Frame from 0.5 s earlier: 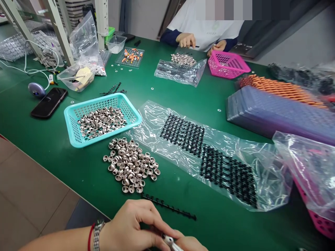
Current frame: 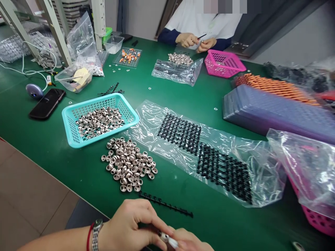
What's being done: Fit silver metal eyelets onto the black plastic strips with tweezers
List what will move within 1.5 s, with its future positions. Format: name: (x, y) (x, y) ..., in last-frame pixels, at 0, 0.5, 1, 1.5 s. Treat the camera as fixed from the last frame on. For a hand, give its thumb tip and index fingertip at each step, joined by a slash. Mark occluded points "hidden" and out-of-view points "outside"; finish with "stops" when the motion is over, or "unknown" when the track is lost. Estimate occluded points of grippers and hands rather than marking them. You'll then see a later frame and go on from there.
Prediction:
metal tweezers: hidden (211, 225) (198, 218) (197, 222)
left hand: outside/(178, 239) (132, 146)/(139, 144) (148, 183)/(148, 189) (148, 205)/(151, 209)

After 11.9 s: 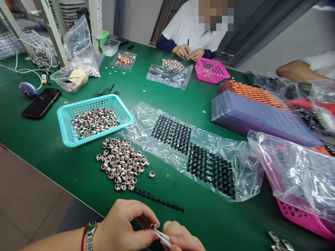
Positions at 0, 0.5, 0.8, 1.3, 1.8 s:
silver metal eyelet: (153, 227) (153, 228) (133, 187) hidden hidden
left hand: (158, 236)/(160, 231) (171, 246)/(161, 230) (135, 186)/(136, 179) (133, 174)/(135, 180) (142, 199)/(141, 207)

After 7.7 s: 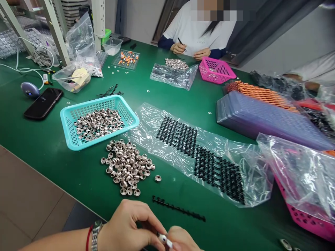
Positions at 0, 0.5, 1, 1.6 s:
metal tweezers: hidden hidden (222, 241) (205, 222)
left hand: (184, 250)/(171, 244) (183, 250)/(172, 242) (128, 166)/(131, 163) (156, 171)/(152, 175)

